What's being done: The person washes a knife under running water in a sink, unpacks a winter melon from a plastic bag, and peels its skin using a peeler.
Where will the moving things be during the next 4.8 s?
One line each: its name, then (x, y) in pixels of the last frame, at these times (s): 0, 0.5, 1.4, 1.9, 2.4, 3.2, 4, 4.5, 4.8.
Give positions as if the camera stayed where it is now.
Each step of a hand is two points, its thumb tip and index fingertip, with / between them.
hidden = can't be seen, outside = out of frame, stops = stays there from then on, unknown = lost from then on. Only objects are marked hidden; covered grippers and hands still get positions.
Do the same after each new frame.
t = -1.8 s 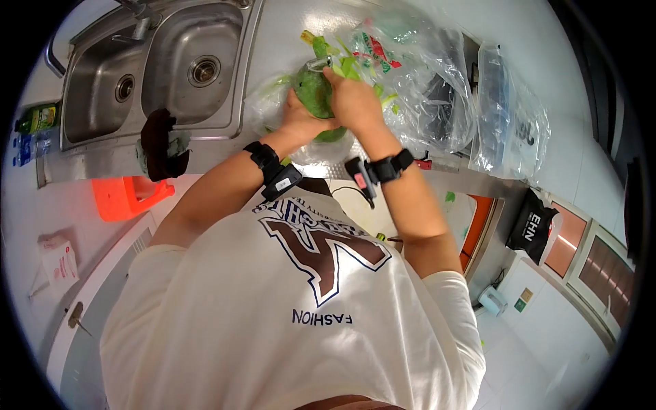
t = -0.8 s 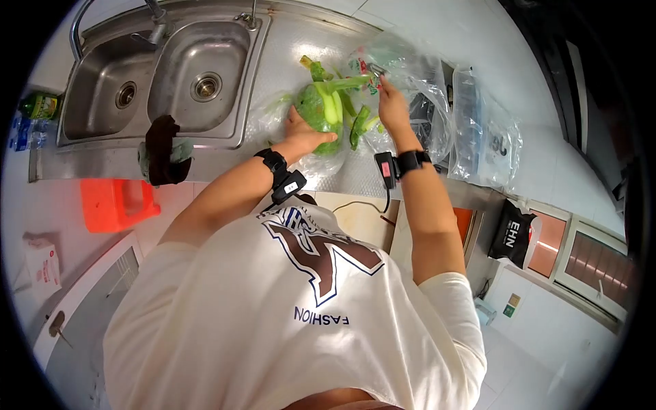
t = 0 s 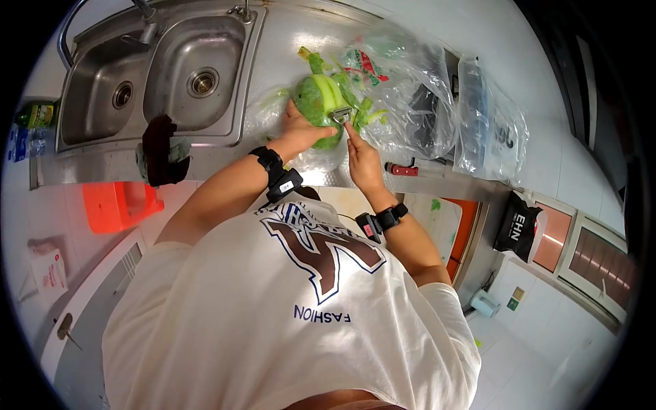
green winter melon: (320, 107) (319, 108) (332, 111) (317, 111) (316, 110) (308, 107) (307, 102) stops
metal Y-shaped peeler: (344, 119) (326, 75) (354, 107) (341, 98) (338, 131) (323, 107) (321, 98) (320, 101) (307, 78)
left hand: (333, 132)/(288, 100) (328, 132)/(294, 99) (335, 125)/(306, 92) (329, 130)/(306, 113) (331, 137)/(302, 106) (327, 131)/(303, 110) (322, 125)/(311, 101) (329, 121)/(300, 100) (328, 120)/(297, 100)
right hand: (349, 141)/(346, 122) (337, 91)/(332, 79) (353, 112)/(343, 107) (342, 114)/(340, 105) (347, 156)/(343, 135) (335, 137)/(325, 110) (340, 123)/(327, 102) (337, 128)/(324, 107) (324, 104)/(312, 83)

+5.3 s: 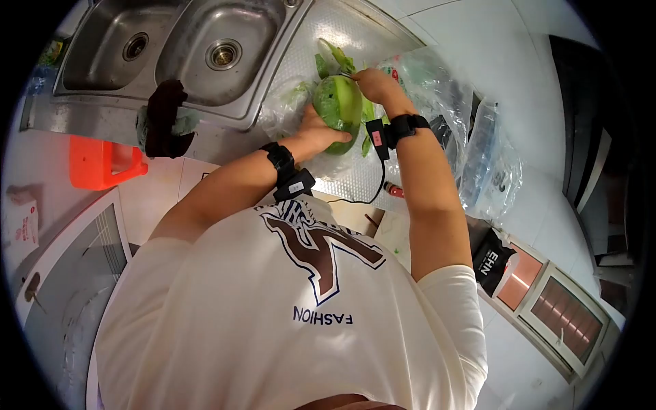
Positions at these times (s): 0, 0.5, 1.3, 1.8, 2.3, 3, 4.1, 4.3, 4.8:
green winter melon: (338, 110) (338, 110) (343, 110) (360, 129) (360, 129) (360, 129) (344, 118) (348, 119) (341, 115)
metal Y-shaped peeler: (347, 75) (357, 92) (367, 79) (390, 128) (383, 134) (372, 139) (375, 122) (367, 115) (365, 136)
left hand: (346, 136)/(318, 101) (342, 134)/(325, 105) (348, 134)/(340, 111) (386, 104)/(383, 86) (373, 108)/(381, 118) (359, 114)/(366, 113) (348, 134)/(322, 106) (363, 144)/(343, 110) (352, 138)/(327, 105)
right hand: (358, 82)/(354, 83) (367, 116)/(363, 98) (373, 92)/(369, 80) (393, 143)/(378, 139) (387, 155)/(370, 147) (378, 164)/(358, 151) (363, 129)/(361, 119) (359, 129)/(359, 116) (363, 164)/(369, 141)

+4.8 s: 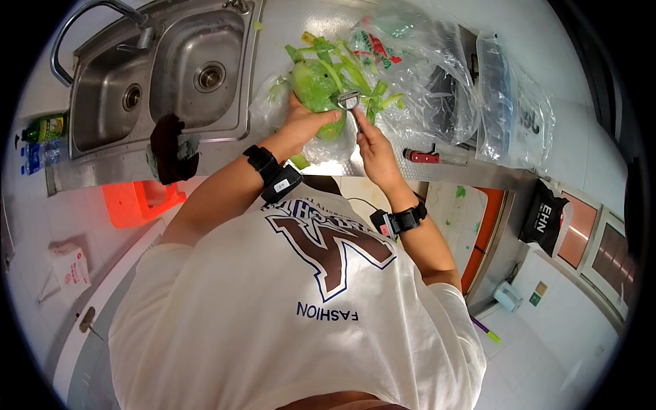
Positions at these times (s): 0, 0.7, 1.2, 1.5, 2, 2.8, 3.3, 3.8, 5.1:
green winter melon: (317, 93) (316, 93) (323, 97) (320, 94) (320, 93) (324, 94) (322, 91) (318, 88) (332, 95)
metal Y-shaped peeler: (351, 106) (339, 105) (312, 51) (352, 49) (359, 89) (356, 39) (340, 113) (326, 84) (350, 113)
left hand: (339, 112)/(308, 89) (338, 114)/(313, 90) (344, 124)/(308, 89) (339, 123)/(304, 90) (338, 119)/(309, 93) (341, 123)/(307, 89) (345, 119)/(308, 86) (347, 110)/(315, 84) (351, 121)/(317, 86)
right hand: (360, 135)/(356, 109) (352, 135)/(342, 111) (324, 59)/(314, 50) (365, 58)/(355, 47) (367, 114)/(365, 95) (357, 59)/(358, 43) (356, 140)/(348, 118) (344, 114)/(334, 90) (362, 140)/(357, 117)

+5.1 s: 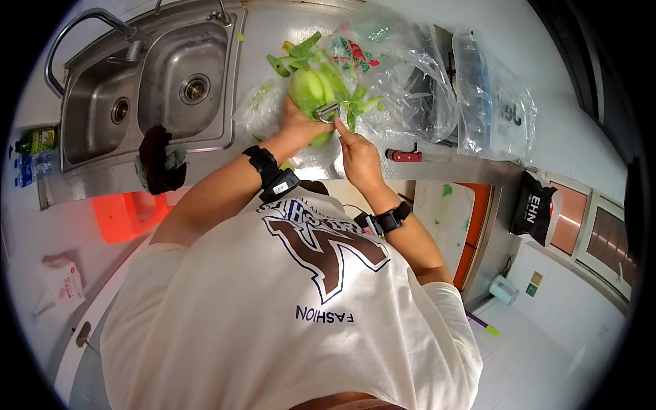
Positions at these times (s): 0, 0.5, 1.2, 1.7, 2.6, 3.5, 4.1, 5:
green winter melon: (312, 100) (305, 96) (301, 93) (307, 94) (322, 95) (326, 96) (321, 97) (314, 102)
metal Y-shaped peeler: (330, 116) (315, 82) (308, 68) (338, 75) (335, 114) (330, 45) (350, 84) (349, 101)
left hand: (331, 124)/(297, 93) (332, 120)/(297, 94) (329, 113)/(300, 91) (323, 116)/(298, 90) (344, 125)/(297, 95) (343, 124)/(302, 92) (339, 120)/(304, 96) (334, 131)/(283, 95)
right hand: (343, 142)/(336, 120) (329, 105)/(323, 87) (319, 90)/(315, 74) (348, 98)/(345, 82) (348, 144)/(340, 121) (338, 56)/(332, 46) (347, 96)/(345, 97) (356, 126)/(355, 110)

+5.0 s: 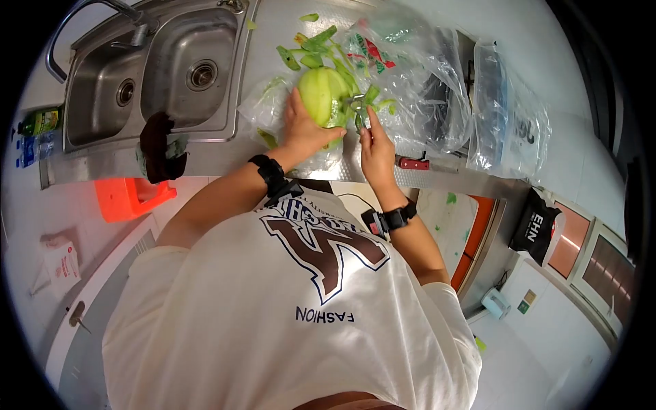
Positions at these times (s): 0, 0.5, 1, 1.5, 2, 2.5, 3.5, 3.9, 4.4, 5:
green winter melon: (323, 100) (325, 102) (325, 101) (325, 100) (321, 94) (327, 97) (320, 102) (331, 98) (326, 87) (325, 94)
metal Y-shaped peeler: (360, 104) (364, 111) (379, 108) (343, 127) (337, 100) (355, 76) (353, 107) (346, 120) (340, 96) (388, 68)
left hand: (341, 133)/(291, 90) (342, 135)/(296, 87) (338, 135)/(293, 88) (338, 134)/(294, 87) (341, 126)/(293, 84) (338, 134)/(294, 86) (306, 80)/(299, 56) (343, 130)/(306, 78) (344, 114)/(297, 75) (329, 125)/(294, 78)
right hand: (364, 131)/(365, 114) (370, 138)/(372, 117) (381, 126)/(379, 113) (349, 155)/(346, 135) (342, 130)/(339, 106) (364, 97)/(363, 80) (357, 132)/(357, 115) (352, 148)/(350, 126) (346, 126)/(344, 105) (387, 88)/(390, 72)

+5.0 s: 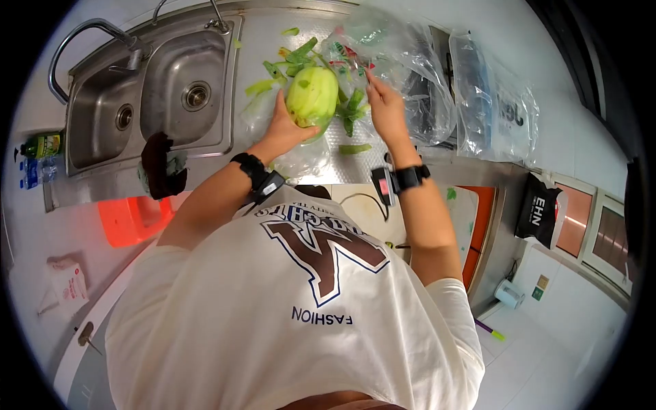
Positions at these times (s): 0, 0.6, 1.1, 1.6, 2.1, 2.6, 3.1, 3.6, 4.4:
green winter melon: (312, 100) (296, 98) (294, 94) (293, 95) (292, 99) (290, 99) (310, 107) (296, 100) (300, 99)
metal Y-shaped peeler: (366, 68) (335, 104) (308, 91) (297, 69) (306, 63) (310, 87) (288, 53) (318, 88) (312, 76)
left hand: (318, 129)/(281, 89) (308, 128)/(273, 85) (309, 124)/(276, 83) (309, 124)/(268, 86) (305, 130)/(266, 91) (302, 131)/(267, 90) (311, 140)/(284, 92) (307, 131)/(280, 93) (312, 129)/(276, 86)
right hand: (368, 87)/(368, 71) (342, 129)/(340, 112) (318, 118)/(314, 97) (317, 80)/(306, 74) (319, 69)/(315, 65) (322, 105)/(318, 90) (303, 61)/(297, 56) (326, 111)/(325, 95) (328, 93)/(318, 84)

